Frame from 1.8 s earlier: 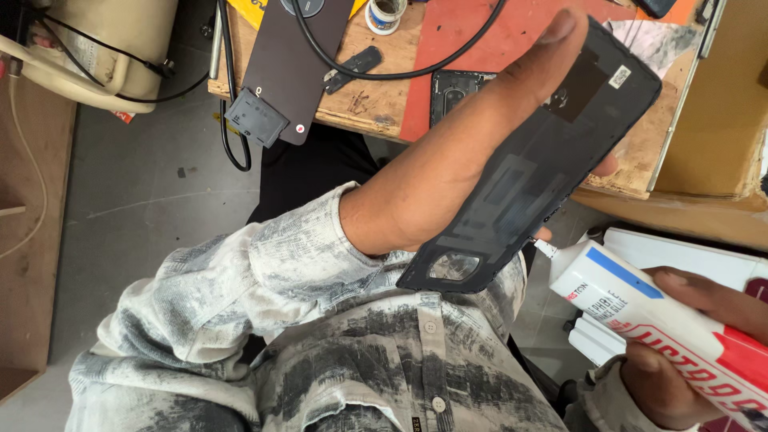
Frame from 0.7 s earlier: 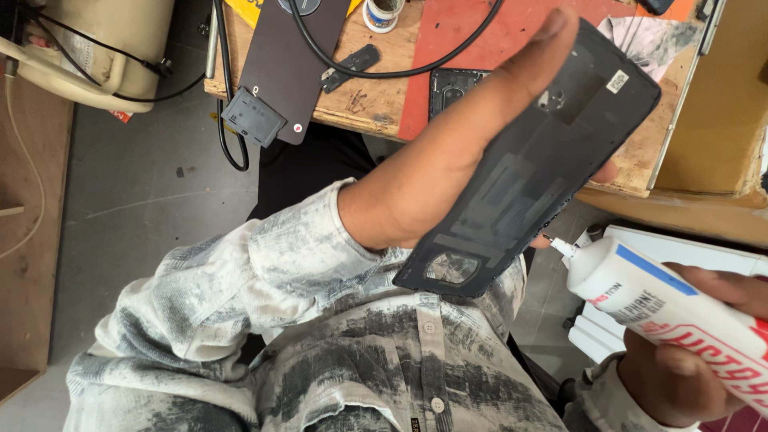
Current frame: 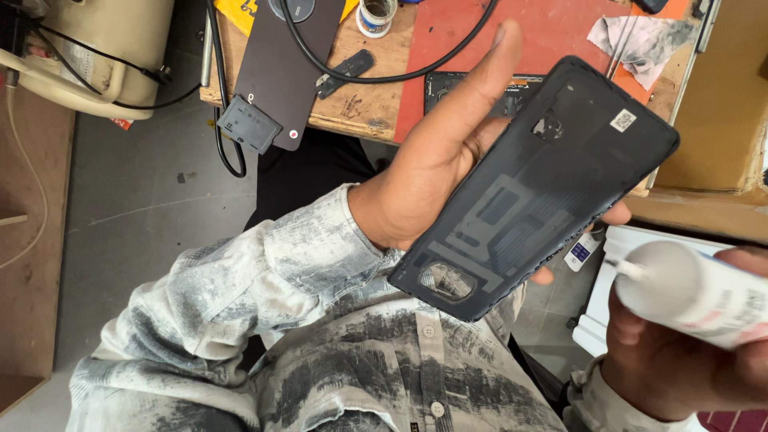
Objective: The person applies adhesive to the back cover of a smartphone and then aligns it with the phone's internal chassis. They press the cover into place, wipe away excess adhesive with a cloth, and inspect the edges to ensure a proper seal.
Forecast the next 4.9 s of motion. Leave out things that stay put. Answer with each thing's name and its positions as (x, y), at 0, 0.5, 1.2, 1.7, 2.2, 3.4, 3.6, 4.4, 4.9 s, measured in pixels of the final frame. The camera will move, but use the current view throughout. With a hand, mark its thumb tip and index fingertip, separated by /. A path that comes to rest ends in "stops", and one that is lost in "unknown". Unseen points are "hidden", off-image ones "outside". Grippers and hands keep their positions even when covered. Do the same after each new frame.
dark phone back cover: (536, 190) (527, 156) (527, 146) (527, 152) (528, 154) (520, 151) (514, 149) (473, 125) (411, 76)
red and white glue tube: (708, 298) (636, 339) (617, 324) (617, 320) (620, 318) (644, 304) (640, 306) outside (702, 56)
left hand: (479, 47)/(601, 154) (460, 33)/(578, 88) (473, 36)/(579, 85) (484, 45)/(588, 105) (490, 34)/(590, 94) (467, 37)/(571, 95) (457, 36)/(564, 79) (414, 24)/(516, 50) outside
right hand: (746, 339)/(707, 276) (637, 351)/(647, 280) (578, 328)/(601, 270) (576, 327)/(595, 269) (582, 326)/(596, 269) (651, 335)/(625, 266) (654, 342)/(629, 271) outside/(747, 270) (767, 65)/(704, 83)

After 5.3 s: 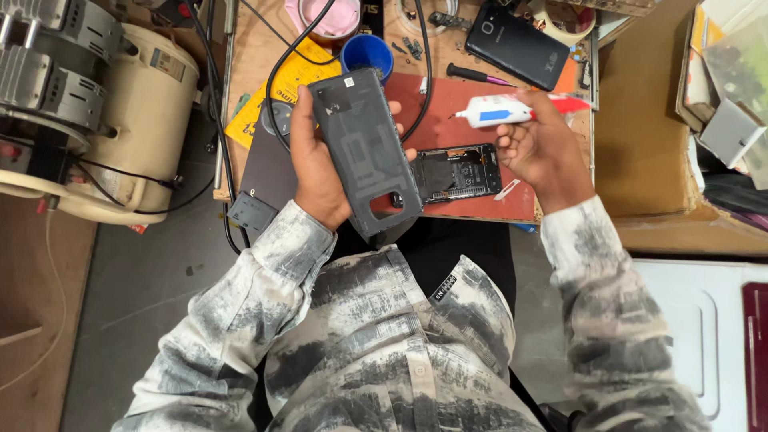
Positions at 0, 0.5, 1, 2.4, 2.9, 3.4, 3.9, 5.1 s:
red and white glue tube: (518, 109) (503, 93) (505, 101) (510, 119) (508, 114) (516, 107) (530, 97) (517, 112)
left hand: (296, 93)/(375, 86) (299, 94)/(375, 90) (304, 95)/(377, 95) (316, 98)/(385, 102) (308, 96)/(379, 98) (305, 93)/(377, 95) (306, 92)/(378, 92) (321, 97)/(388, 101)
right hand: (523, 91)/(512, 108) (498, 67)/(494, 108) (509, 72)/(508, 124) (521, 142)/(519, 116) (504, 132)/(499, 103) (510, 106)/(497, 87) (515, 121)/(514, 110) (509, 133)/(509, 82)

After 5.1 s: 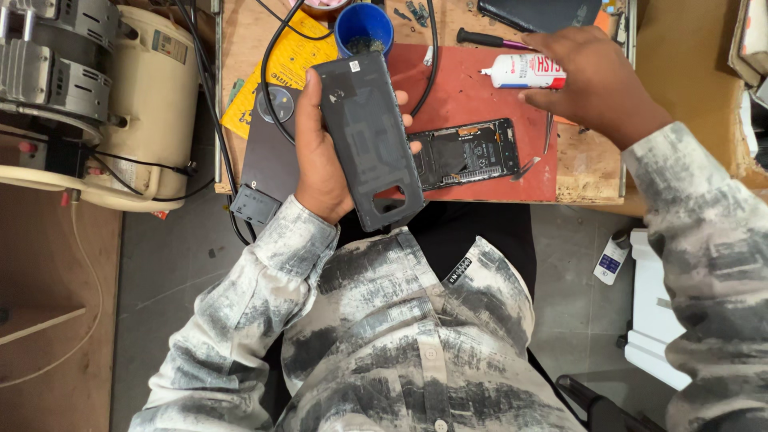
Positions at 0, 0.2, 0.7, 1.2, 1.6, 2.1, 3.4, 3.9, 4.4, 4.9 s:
dark phone back cover: (367, 140) (372, 139) (461, 148) (527, 123) (683, 113) (648, 128) (437, 152) (441, 153) (435, 156) (434, 157)
black smartphone chassis: (458, 154) (458, 154) (458, 154) (458, 154) (458, 154) (442, 152) (439, 155) stops
left hand: (304, 78)/(382, 76) (297, 80)/(387, 74) (360, 105)/(447, 82) (392, 99)/(481, 66) (340, 159)/(331, 131) (455, 210)/(447, 162) (380, 203)/(362, 171) (381, 201)/(363, 169) (399, 198)/(381, 146) (400, 199)/(380, 145)
right hand: (529, 99)/(529, 37) (533, 101)/(539, 61) (452, 217)/(513, 139) (496, 168)/(565, 80) (742, 179)/(745, 92) (593, 189)/(664, 105) (435, 193)/(415, 129) stops

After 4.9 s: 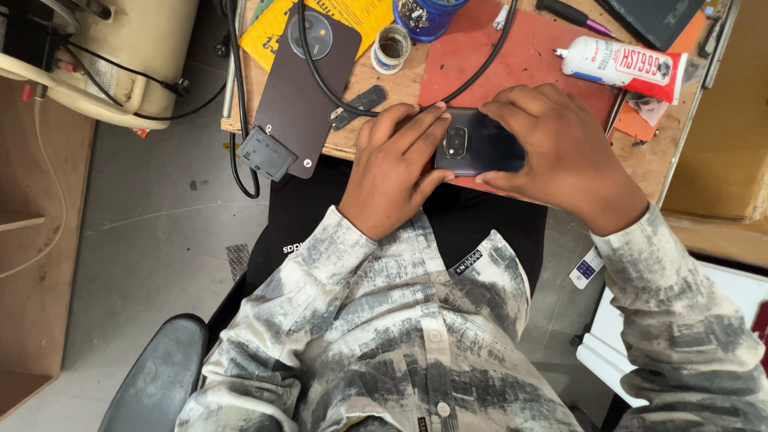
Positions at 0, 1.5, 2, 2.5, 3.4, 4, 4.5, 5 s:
dark phone back cover: (502, 143) (510, 137) (510, 134) (506, 141) (631, 129) (625, 126) (605, 128) (595, 130)
black smartphone chassis: (502, 145) (508, 138) (509, 136) (505, 142) (625, 129) (621, 125) (601, 129) (591, 131)
left hand: (451, 181)/(446, 116) (452, 172)/(468, 108) (463, 162)/(489, 115) (473, 166)/(501, 105) (596, 136)/(620, 104) (578, 130)/(574, 119) (566, 129)/(565, 116) (583, 135)/(583, 117)
right hand: (487, 185)/(487, 112) (563, 178)/(569, 114) (561, 177)/(566, 115) (542, 171)/(563, 141) (665, 136)/(676, 123) (641, 135)/(666, 106) (625, 130)/(627, 127) (602, 134)/(611, 125)

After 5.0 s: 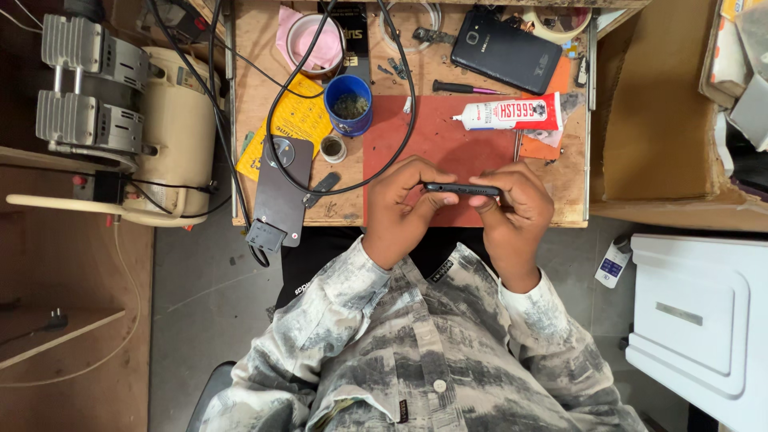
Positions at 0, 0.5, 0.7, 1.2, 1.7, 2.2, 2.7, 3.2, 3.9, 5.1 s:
dark phone back cover: (461, 188) (462, 188) (464, 189) (452, 176) (438, 181) (427, 192) (431, 191) (432, 189) (437, 201) (447, 170)
black smartphone chassis: (461, 188) (462, 187) (464, 188) (452, 176) (438, 181) (427, 191) (431, 190) (432, 187) (437, 201) (447, 170)
left hand: (453, 194)/(447, 183) (455, 191)/(445, 183) (458, 191)/(447, 183) (442, 183)/(437, 174) (415, 198)/(408, 166) (409, 198)/(412, 191) (412, 198)/(414, 191) (419, 197)/(414, 190) (427, 209)/(428, 196) (405, 186)/(412, 182)
right hand: (466, 191)/(476, 180) (474, 194)/(478, 177) (483, 193)/(481, 174) (469, 185)/(468, 173) (468, 186)/(462, 175) (443, 198)/(437, 180) (446, 199)/(441, 183) (461, 194)/(452, 183) (458, 209)/(450, 192) (470, 198)/(459, 192)

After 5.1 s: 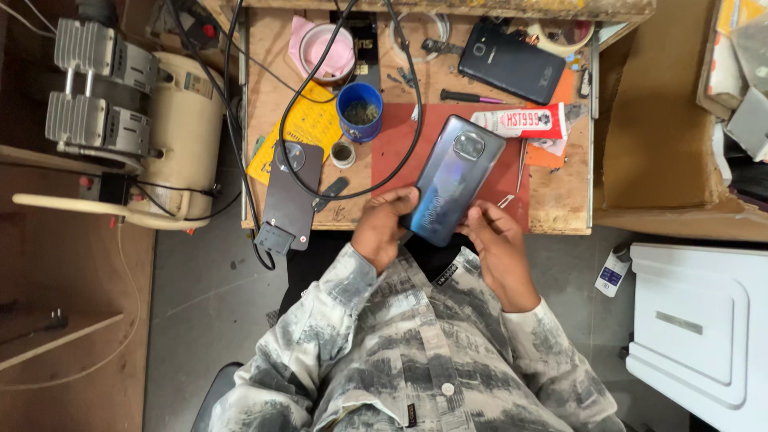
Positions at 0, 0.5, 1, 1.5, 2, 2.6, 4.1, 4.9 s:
dark phone back cover: (454, 181) (447, 199) (438, 211) (442, 220) (448, 214) (464, 204) (478, 204) (481, 206)
black smartphone chassis: (454, 181) (447, 199) (438, 211) (442, 220) (448, 214) (467, 198) (478, 203) (481, 205)
left hand: (412, 195)/(419, 191) (424, 223)/(431, 222) (418, 211)/(417, 221) (422, 220)/(419, 222) (431, 211)/(434, 209) (434, 205)/(431, 203) (463, 200)/(466, 197) (466, 207)/(467, 196)
right hand: (476, 209)/(465, 202) (467, 211)/(459, 220) (468, 211)/(457, 226) (470, 210)/(451, 214) (477, 204)/(459, 214) (497, 191)/(475, 192) (488, 212)/(485, 201) (479, 209)/(485, 200)

